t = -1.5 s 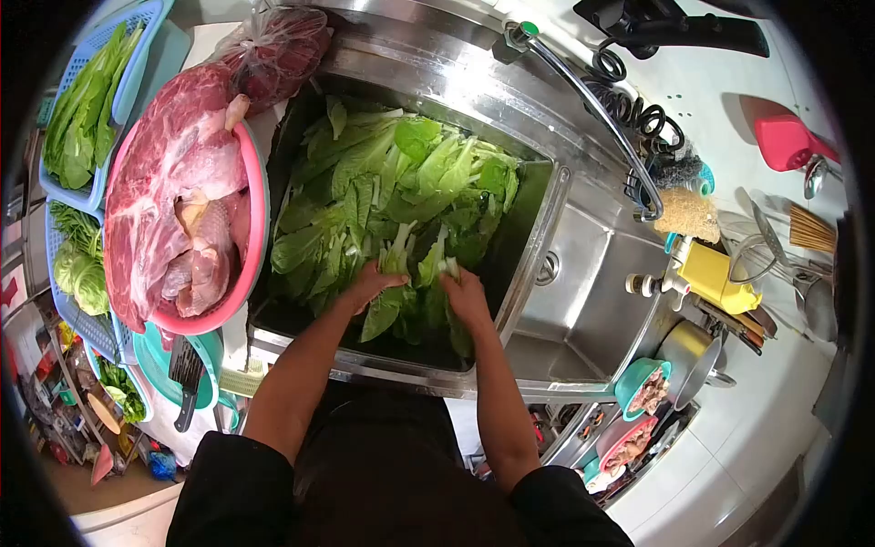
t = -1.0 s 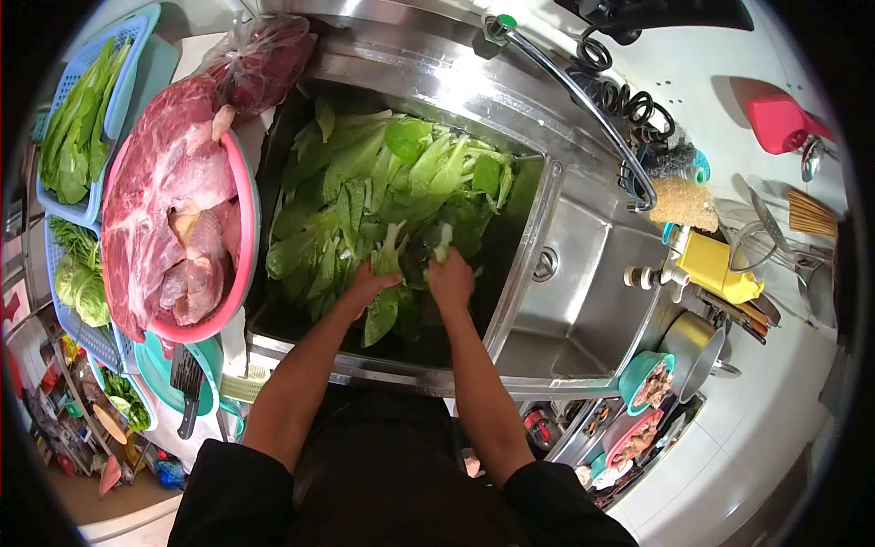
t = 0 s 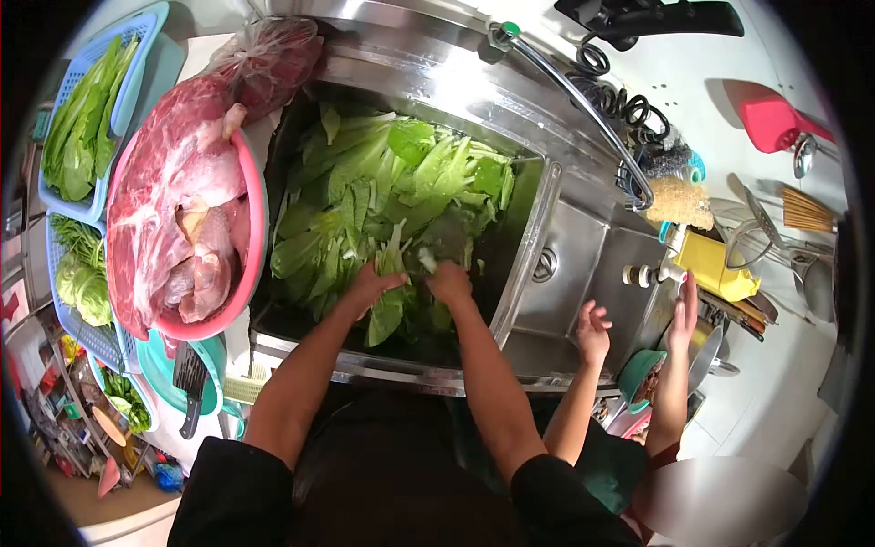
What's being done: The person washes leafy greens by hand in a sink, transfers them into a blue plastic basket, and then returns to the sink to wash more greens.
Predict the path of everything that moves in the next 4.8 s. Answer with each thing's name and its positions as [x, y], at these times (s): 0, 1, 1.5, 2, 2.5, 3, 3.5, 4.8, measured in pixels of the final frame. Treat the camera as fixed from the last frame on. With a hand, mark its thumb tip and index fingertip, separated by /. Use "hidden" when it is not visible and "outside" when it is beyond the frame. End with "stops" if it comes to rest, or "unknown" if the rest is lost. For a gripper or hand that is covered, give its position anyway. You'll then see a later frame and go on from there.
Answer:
bunch of leafy greens: [407, 284] [451, 300] [419, 295] [429, 280] [518, 355] [433, 321] [435, 336] hidden
left hand: [408, 279]/[396, 263] [420, 282]/[406, 253] [412, 271]/[396, 260] [424, 274]/[411, 260] [496, 358]/[510, 324] [440, 300]/[430, 270] [466, 334]/[458, 260] unknown
right hand: [428, 278]/[441, 274] [513, 249]/[514, 247] [433, 266]/[442, 264] [435, 262]/[442, 257] [530, 361]/[547, 339] [449, 301]/[460, 285] [490, 266]/[452, 234] [552, 335]/[546, 325]

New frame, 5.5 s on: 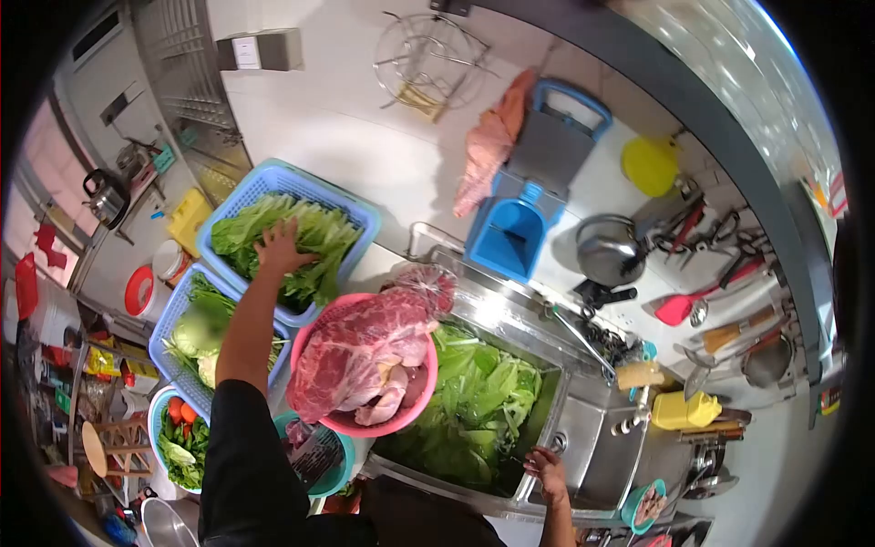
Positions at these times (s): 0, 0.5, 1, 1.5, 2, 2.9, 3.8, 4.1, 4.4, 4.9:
left hand: [316, 260]/[293, 217] [326, 270]/[338, 238] [486, 389]/[492, 378] [449, 435]/[446, 426] [450, 427]/[423, 418] [439, 432]/[422, 422] [461, 426]/[444, 430] [457, 433]/[437, 433] [467, 430]/[455, 429] [449, 445]/[447, 438]
right hand: [536, 455]/[535, 449] [531, 456]/[526, 452] [500, 445]/[498, 445] [487, 446]/[488, 441] [455, 427]/[450, 433] [455, 434]/[467, 428] [481, 427]/[488, 427] [469, 435]/[473, 432] [479, 441]/[477, 439] [470, 450]/[476, 441]

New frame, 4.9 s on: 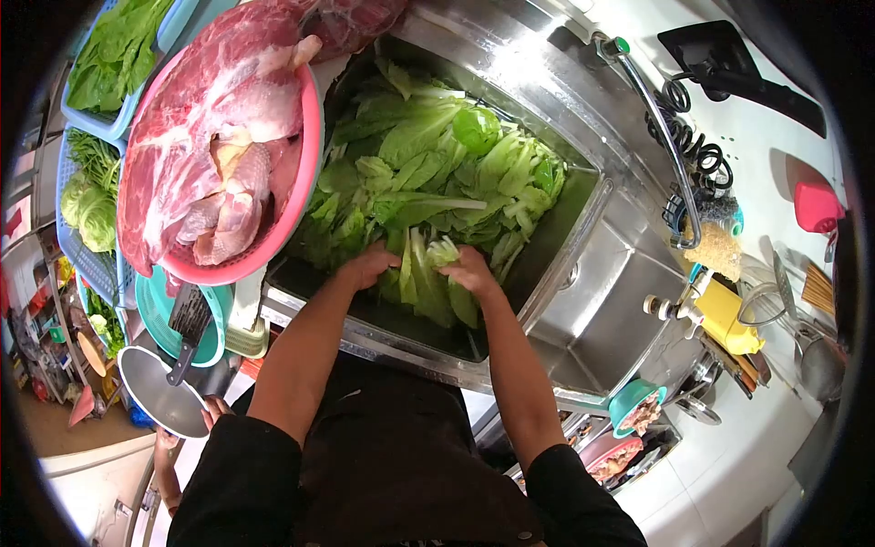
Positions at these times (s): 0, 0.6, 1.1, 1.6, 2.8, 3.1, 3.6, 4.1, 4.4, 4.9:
bunch of leafy greens: [429, 278] [434, 277] [420, 277] [429, 276] [436, 276] [442, 277] [427, 276] [436, 280] [436, 278] [397, 280]
left hand: [401, 262]/[403, 247] [399, 261]/[403, 245] [395, 258]/[390, 236] [403, 264]/[401, 250] [409, 269]/[409, 250] [390, 254]/[383, 232] [399, 246]/[383, 230] [411, 245]/[420, 236] [413, 245]/[397, 236] [407, 238]/[412, 245]
right hand: [438, 268]/[452, 252] [451, 259]/[456, 249] [439, 274]/[450, 263] [437, 255]/[440, 251] [437, 234]/[445, 238] [469, 258]/[470, 250] [433, 249]/[438, 240] [451, 265]/[453, 257] [453, 254]/[461, 251] [432, 277]/[416, 252]

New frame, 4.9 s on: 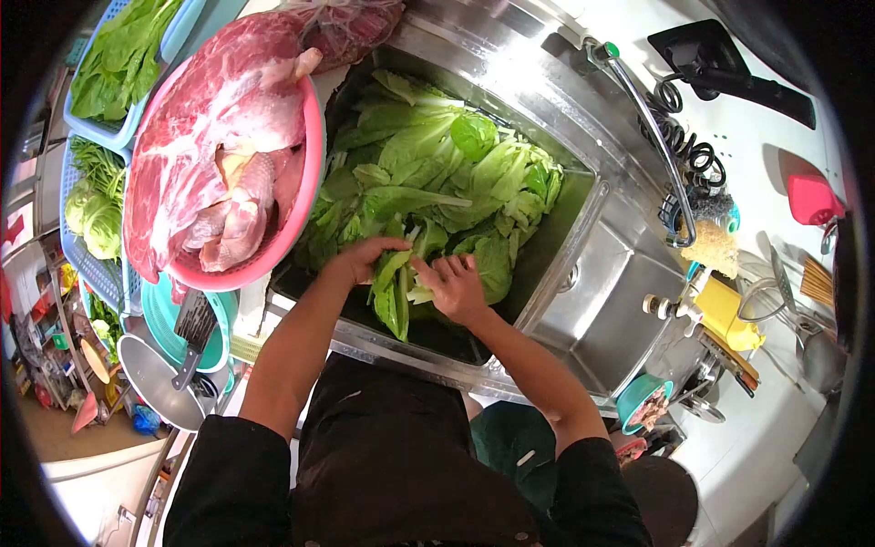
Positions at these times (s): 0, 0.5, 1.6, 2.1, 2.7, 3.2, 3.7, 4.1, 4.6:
bunch of leafy greens: [399, 284] [427, 274] [428, 284] [432, 281] [427, 282] [441, 282] [436, 275] [436, 283] [463, 277]
left hand: [408, 244]/[413, 251] [406, 237]/[405, 228] [397, 269]/[375, 243] [407, 252]/[404, 242] [429, 251]/[422, 251] [427, 261]/[410, 248] [434, 265]/[432, 241] [429, 263]/[427, 241] [445, 281]/[450, 258]
right hand: [433, 281]/[417, 257] [456, 264]/[470, 247] [435, 268]/[438, 261] [435, 253]/[440, 249] [428, 246]/[435, 243] [453, 258]/[448, 247] [440, 263]/[441, 253] [443, 264]/[451, 257] [461, 278]/[465, 263]

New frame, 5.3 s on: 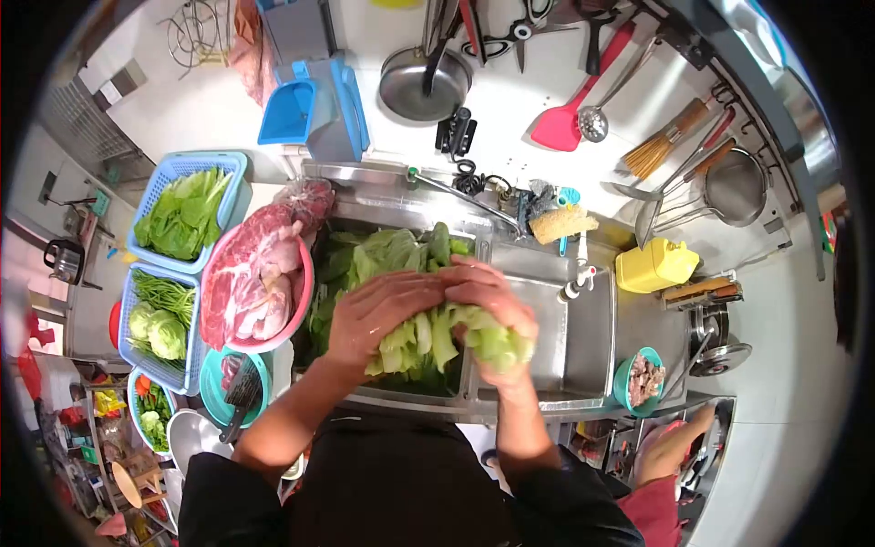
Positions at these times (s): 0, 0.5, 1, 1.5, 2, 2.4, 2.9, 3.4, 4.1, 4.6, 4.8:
bunch of leafy greens: [435, 336] [427, 320] [418, 331] [405, 303] [231, 192] [135, 181] [157, 205] [165, 207] [175, 210] stops
left hand: [422, 315]/[427, 281] [421, 318]/[420, 299] [424, 314]/[427, 314] [404, 292]/[407, 279] [184, 174]/[204, 174] [137, 167]/[129, 153] [158, 185]/[139, 184] unknown
right hand: [452, 320]/[453, 292] [438, 316]/[440, 295] [421, 288]/[425, 287] [441, 253]/[417, 270] [487, 271]/[480, 272] [475, 302]/[476, 301] [446, 334]/[460, 316] unknown

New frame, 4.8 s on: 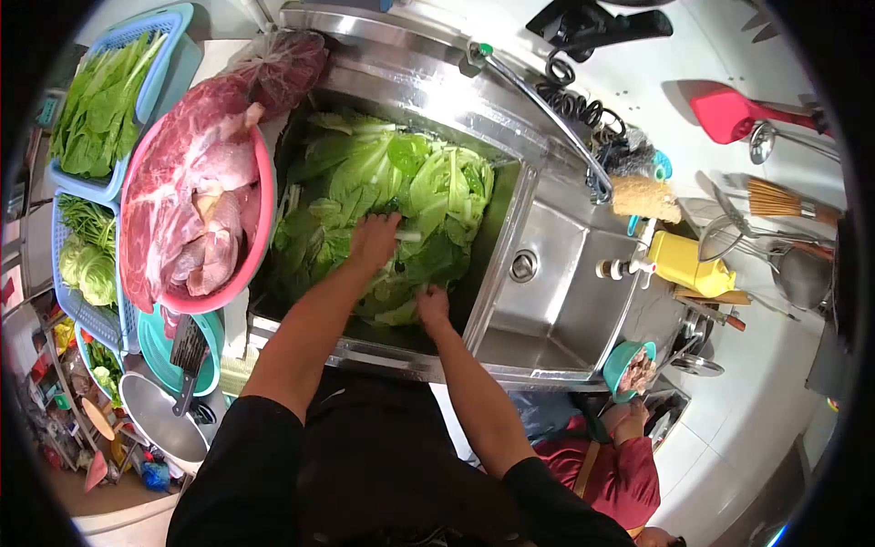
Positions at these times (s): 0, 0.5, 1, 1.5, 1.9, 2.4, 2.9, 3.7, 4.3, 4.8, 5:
small bunch of leafy greens: hidden hidden [449, 252] [461, 269] [415, 287] [405, 290] [393, 270] [401, 280] [379, 290] [403, 274] [397, 281]
left hand: [395, 232]/[392, 223] [372, 272]/[357, 255] [355, 252]/[344, 242] [335, 245]/[331, 241] [335, 251]/[329, 248] [347, 255]/[342, 246] [347, 266]/[341, 261] [332, 265]/[327, 257] [333, 257]/[339, 251] [342, 243]/[341, 236] [381, 245]/[393, 243]
right hand: [419, 287]/[425, 288] [402, 277]/[410, 276] [447, 240]/[448, 243] [477, 242]/[469, 243] [418, 259]/[415, 258] [394, 269]/[403, 255] [404, 286]/[407, 273] [399, 262]/[406, 261] [363, 291]/[371, 277] [383, 260]/[387, 245] [378, 262]/[390, 237]

